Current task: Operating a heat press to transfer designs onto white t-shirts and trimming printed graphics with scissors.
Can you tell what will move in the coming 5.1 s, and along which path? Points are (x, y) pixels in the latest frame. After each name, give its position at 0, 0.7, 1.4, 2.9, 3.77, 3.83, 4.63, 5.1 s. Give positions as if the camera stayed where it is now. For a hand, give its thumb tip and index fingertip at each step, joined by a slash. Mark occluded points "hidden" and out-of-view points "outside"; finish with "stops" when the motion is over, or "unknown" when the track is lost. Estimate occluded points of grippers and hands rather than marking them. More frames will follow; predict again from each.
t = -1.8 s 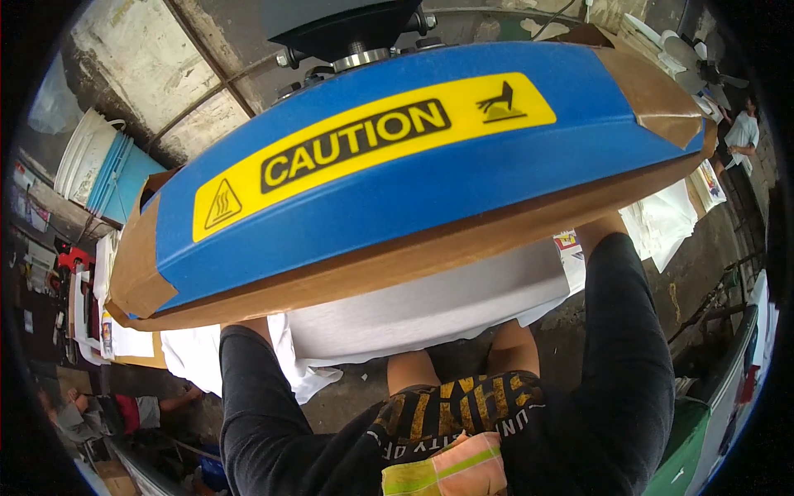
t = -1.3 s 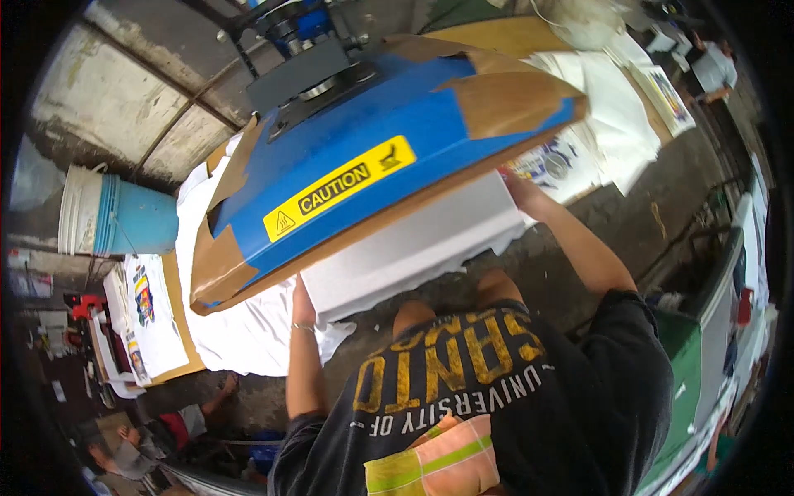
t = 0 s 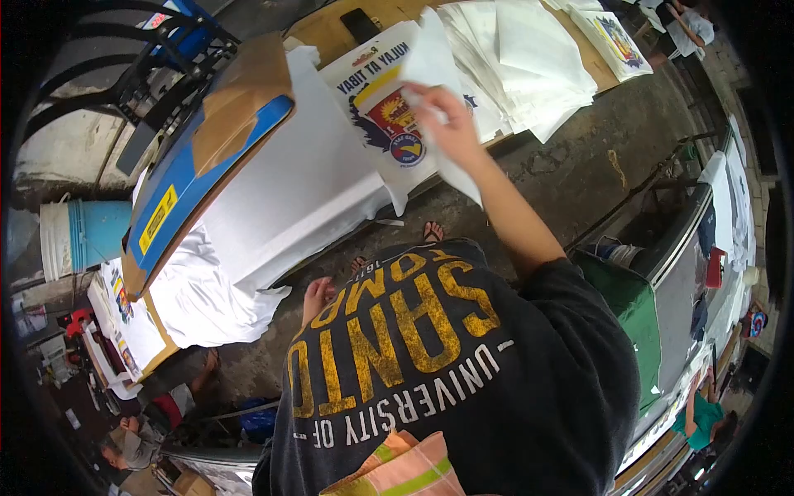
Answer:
blue heat press with black handle: (196, 159) (196, 159) (196, 159) (196, 159) (196, 159) (196, 159) (196, 159) (181, 179)
printed transfer sheet: (416, 118) (281, 192) (276, 171) (298, 166) (273, 181) (272, 184) (246, 218) (246, 218)
left hand: (320, 279)/(326, 277) (225, 244)/(220, 232) (247, 221)/(231, 206) (217, 217)/(232, 215) (235, 244)/(226, 231) (241, 245)/(231, 232) (126, 287)/(112, 289) (73, 239)/(64, 226)
right hand: (426, 114)/(428, 111) (258, 220)/(255, 202) (326, 149)/(320, 126) (368, 100)/(360, 110) (362, 155)/(352, 141) (361, 163)/(350, 150) (466, 13)/outside (134, 225)/(133, 203)

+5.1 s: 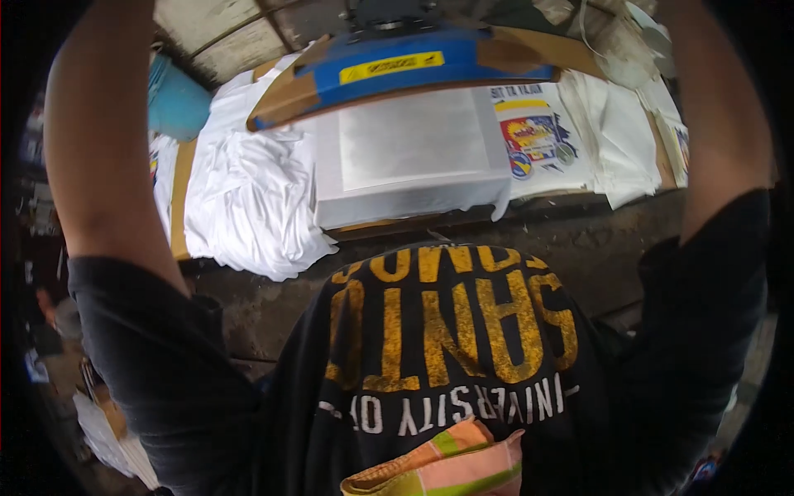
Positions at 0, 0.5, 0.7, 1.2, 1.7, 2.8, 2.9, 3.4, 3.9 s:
blue heat press with black handle: (395, 56) (425, 111) (435, 109) (466, 90) stops
white t-shirt: (258, 198) (258, 198) (258, 198) (258, 198) (262, 200) (214, 234) (198, 225) (135, 177) (102, 131)
left hand: outside (440, 223)/(431, 223) (458, 217)/(449, 220) (281, 233)/(273, 221) (226, 183)/(217, 173) (169, 233)/(185, 230) (148, 234)/(157, 220) (81, 199)/(78, 188) (39, 189)/(40, 174)
right hand: (375, 36)/(373, 22) (462, 219)/(466, 213) (472, 207)/(477, 198) (424, 239)/(415, 230) (303, 196)/(311, 201) (291, 161)/(293, 164) (306, 134)/(307, 136) (318, 15)/(315, 3) unknown

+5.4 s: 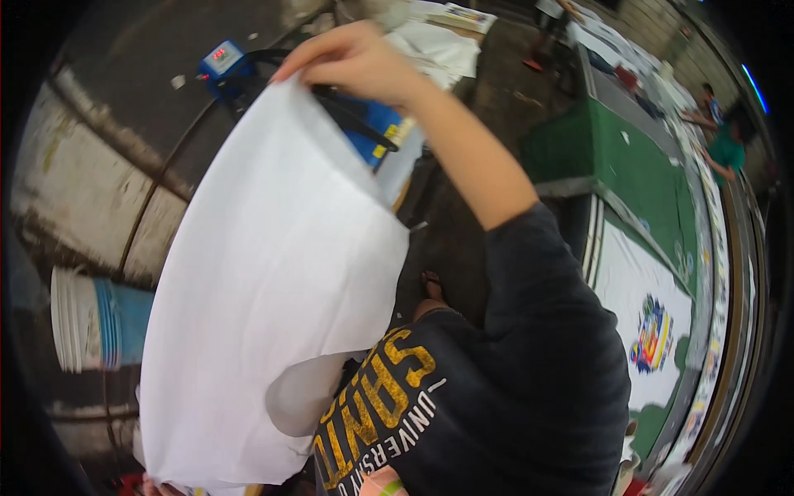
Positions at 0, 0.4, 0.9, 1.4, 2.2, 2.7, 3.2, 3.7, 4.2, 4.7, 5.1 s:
white t-shirt: (267, 298) (287, 315) (366, 185) stops
yellow-handled scissors: hidden hidden hidden hidden (708, 253) (708, 253) (704, 265) (695, 266) (659, 189) (577, 124) (504, 86)
left hand: (155, 486)/(148, 476) (183, 379)/(179, 372) (312, 314)/(312, 307) (483, 215)/(478, 210) (590, 177)/(590, 181) (637, 170)/(638, 167) (636, 179)/(641, 173) (636, 179)/(641, 174) (646, 173)/(648, 173) (584, 115)/(581, 116) (504, 74)/(500, 80)
right hand: (309, 80)/(287, 79) (259, 198)/(250, 201) (407, 267)/(402, 264) (574, 238)/(576, 232) (609, 217)/(606, 219) (684, 199)/(681, 201) (702, 278)/(704, 279) (702, 279)/(703, 281) (679, 198)/(677, 193) (590, 125)/(593, 122) (512, 85)/(508, 85)

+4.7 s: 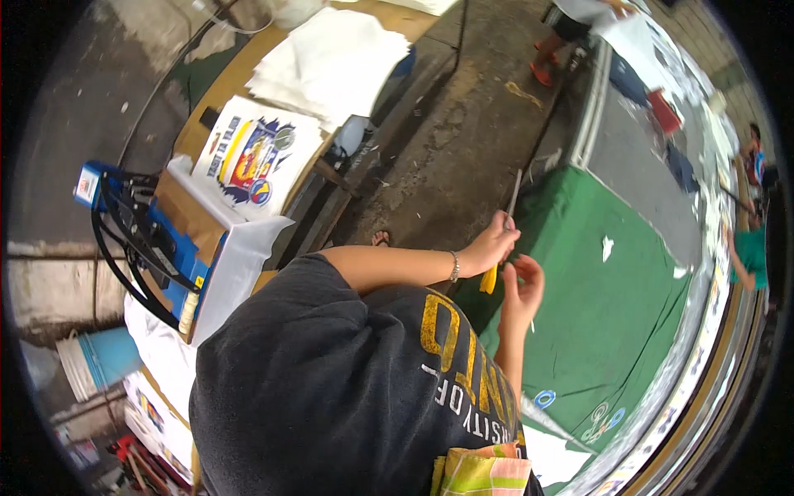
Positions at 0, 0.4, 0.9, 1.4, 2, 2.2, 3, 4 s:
yellow-handled scissors: (501, 242) (395, 136) (317, 108) (299, 115) (272, 119) (254, 108) (315, 107) (355, 164)
printed transfer sheet: (254, 155) (254, 155) (254, 155) (254, 155) (249, 149) (246, 142) (234, 157) (253, 163)
left hand: (517, 235)/(513, 232) (393, 117)/(389, 125) (306, 151)/(315, 160) (309, 163)/(323, 166) (299, 165)/(311, 167) (296, 159)/(311, 162) (292, 138)/(309, 132) (321, 154)/(329, 154)
right hand: (511, 269)/(524, 259) (389, 153)/(391, 146) (317, 112)/(319, 118) (307, 129)/(312, 111) (297, 119)/(291, 110) (278, 118)/(274, 105) (305, 123)/(312, 117) (347, 174)/(357, 174)

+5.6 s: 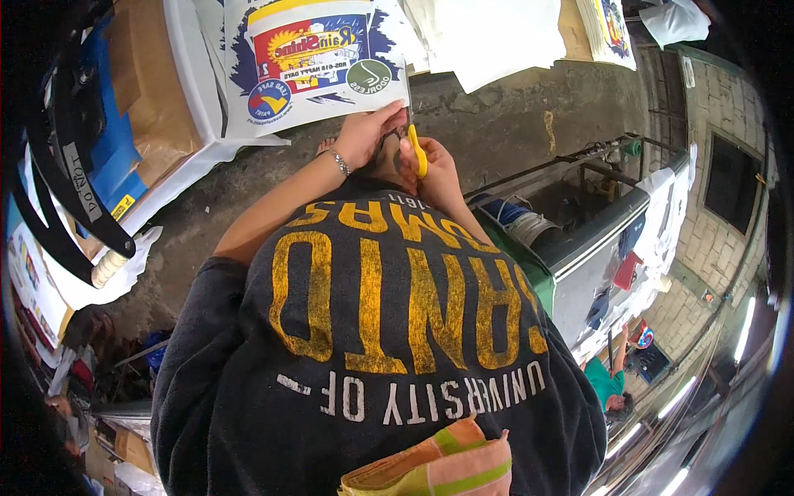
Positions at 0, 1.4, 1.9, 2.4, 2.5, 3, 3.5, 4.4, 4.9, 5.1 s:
yellow-handled scissors: (413, 130) (416, 118) (416, 109) (419, 103) (417, 101) (418, 86) (414, 71) (410, 33) (410, 23) (406, 8)
left hand: (398, 104)/(400, 103) (395, 116)/(399, 113) (394, 123)/(398, 115) (396, 126)/(398, 120) (396, 125)/(398, 119) (396, 126)/(398, 120) (397, 127)/(398, 119) (396, 127)/(397, 127) stops
right hand: (407, 142)/(408, 144) (415, 123)/(413, 134) (416, 116)/(415, 124) (416, 108)/(417, 114) (415, 107)/(416, 113) (413, 87)/(412, 95) (405, 71)/(406, 77) (400, 30)/(395, 39) (395, 19)/(396, 30) (390, 3)/(390, 18)

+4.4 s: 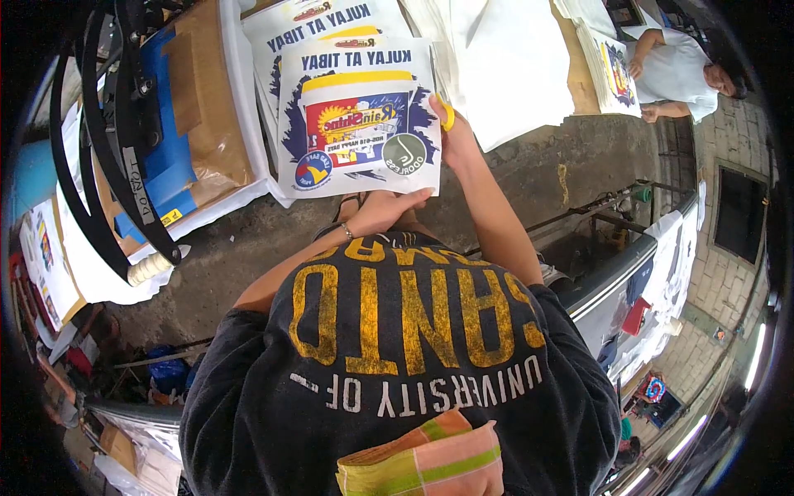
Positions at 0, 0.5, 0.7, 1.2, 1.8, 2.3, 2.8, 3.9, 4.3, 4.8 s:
yellow-handled scissors: (442, 102) (441, 92) (438, 76) (432, 77) (435, 80) (562, 132) (598, 231) (477, 415) (519, 391) (538, 374)
printed transfer sheet: (360, 120) (359, 118) (360, 113) (359, 114) (349, 115) (353, 106) stops
thin white paper strip: hidden hidden hidden hidden (427, 139) (521, 85) (498, 25) hidden hidden hidden
left hand: (426, 188)/(426, 188) (426, 189)/(426, 188) (427, 190)/(426, 188) (426, 192)/(421, 187) (430, 161)/(435, 162) (530, 96)/(523, 94) (489, 9)/(487, 2) (506, 140)/(510, 124) (407, 167)/(394, 180) (354, 143)/(358, 150)
right hand: (434, 99)/(428, 106) (429, 87)/(429, 97) (425, 72)/(424, 85) (421, 76)/(426, 86) (424, 78)/(430, 87) (557, 149)/(550, 142) (591, 236)/(590, 242) (481, 408)/(476, 416) (525, 388)/(519, 393) (541, 368)/(538, 374)

